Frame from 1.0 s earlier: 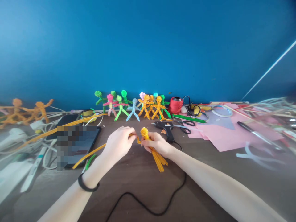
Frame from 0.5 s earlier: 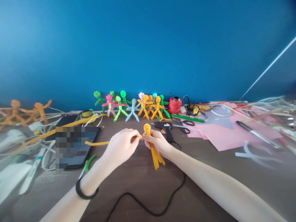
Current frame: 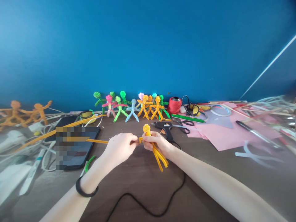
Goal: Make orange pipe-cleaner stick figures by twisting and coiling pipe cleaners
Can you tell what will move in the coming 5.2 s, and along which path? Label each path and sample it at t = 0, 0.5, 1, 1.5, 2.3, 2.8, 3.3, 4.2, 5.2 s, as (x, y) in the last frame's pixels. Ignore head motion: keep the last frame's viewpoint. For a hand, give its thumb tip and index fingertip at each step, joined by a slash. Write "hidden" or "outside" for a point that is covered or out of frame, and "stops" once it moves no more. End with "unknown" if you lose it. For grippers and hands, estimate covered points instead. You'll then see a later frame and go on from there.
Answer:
left hand: (136, 143)/(134, 150) (133, 137)/(135, 141) (138, 136)/(138, 141) (138, 137)/(138, 142) (132, 138)/(133, 142) (137, 136)/(138, 144) (138, 141)/(139, 148) (134, 139)/(136, 142) (142, 143)/(139, 150)
right hand: (144, 139)/(146, 140) (141, 144)/(143, 146) (144, 135)/(145, 137) (145, 133)/(147, 136) (142, 144)/(143, 146) (141, 139)/(143, 141) (144, 135)/(145, 137) (140, 146)/(142, 147) (142, 136)/(145, 140)

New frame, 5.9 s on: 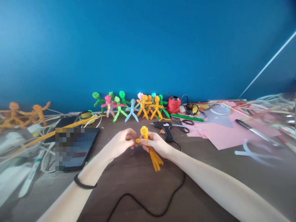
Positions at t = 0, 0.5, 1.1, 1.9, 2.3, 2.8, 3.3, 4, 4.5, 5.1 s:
left hand: (134, 143)/(137, 139) (139, 136)/(136, 142) (139, 137)/(137, 143) (134, 138)/(134, 133) (138, 136)/(138, 134) (142, 142)/(135, 134) (141, 142)/(138, 136) (136, 137)/(135, 142) (140, 136)/(141, 142) (141, 144)/(142, 148)
right hand: (140, 140)/(142, 142) (142, 137)/(142, 139) (142, 137)/(143, 141) (142, 143)/(143, 145) (144, 136)/(145, 140) (143, 134)/(145, 137) (143, 135)/(144, 138) (140, 143)/(142, 145) (144, 138)/(145, 141) (143, 134)/(144, 137)

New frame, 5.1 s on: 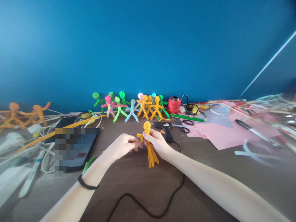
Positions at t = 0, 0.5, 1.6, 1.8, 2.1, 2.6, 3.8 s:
left hand: (141, 144)/(142, 148) (135, 143)/(135, 146) (138, 137)/(138, 135) (137, 137)/(138, 135) (135, 137)/(138, 135) (138, 134)/(137, 138) (143, 139)/(143, 143)
right hand: (143, 135)/(144, 138) (139, 141)/(142, 144) (142, 135)/(143, 139) (142, 135)/(144, 139) (142, 134)/(145, 140) stops

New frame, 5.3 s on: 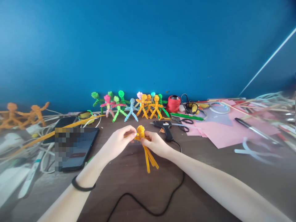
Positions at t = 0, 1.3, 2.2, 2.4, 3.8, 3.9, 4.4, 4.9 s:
left hand: (136, 134)/(136, 137) (135, 136)/(137, 136) (138, 138)/(141, 140) (138, 138)/(141, 139) (134, 139)/(135, 141) (135, 141)/(135, 143) (138, 141)/(139, 143) (140, 140)/(139, 144)
right hand: (142, 141)/(141, 142) (141, 133)/(141, 136) (142, 132)/(144, 136) (143, 131)/(145, 136) (140, 138)/(141, 142) stops

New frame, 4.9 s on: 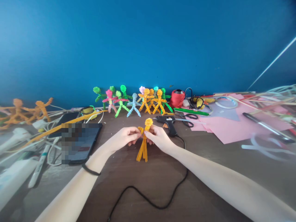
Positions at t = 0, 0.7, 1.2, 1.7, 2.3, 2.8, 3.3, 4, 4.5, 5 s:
left hand: (142, 135)/(142, 139) (139, 136)/(138, 138) (139, 132)/(140, 134) (140, 133)/(141, 132) (137, 132)/(141, 132) (140, 132)/(142, 131) (141, 133)/(143, 134) (139, 131)/(138, 136) (135, 129)/(136, 133) (138, 134)/(138, 133)
right hand: (144, 133)/(145, 134) (144, 138)/(145, 138) (144, 140)/(141, 139) (144, 134)/(145, 135) (144, 131)/(146, 134) (145, 129)/(147, 133) (146, 127)/(148, 132) (145, 127)/(147, 132) (142, 136)/(142, 138) (142, 134)/(143, 137)

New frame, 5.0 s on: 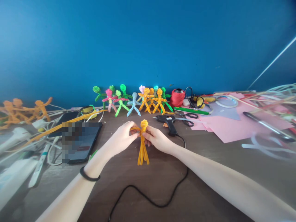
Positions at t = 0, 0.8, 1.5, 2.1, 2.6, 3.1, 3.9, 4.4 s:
orange pipe-cleaner stick figure: (142, 139) (145, 133) (145, 135) (143, 140) (145, 135) (144, 136) stops
left hand: (138, 133)/(138, 132) (142, 131)/(144, 130) (140, 131)/(143, 133) (134, 133)/(135, 138) (142, 130)/(141, 131) (143, 131)/(142, 129) (139, 132)/(142, 131) (138, 131)/(140, 133)
right hand: (142, 134)/(143, 136) (146, 125)/(148, 130) (145, 128)/(147, 133) (141, 135)/(144, 139) (145, 126)/(147, 132) (144, 129)/(146, 133) stops

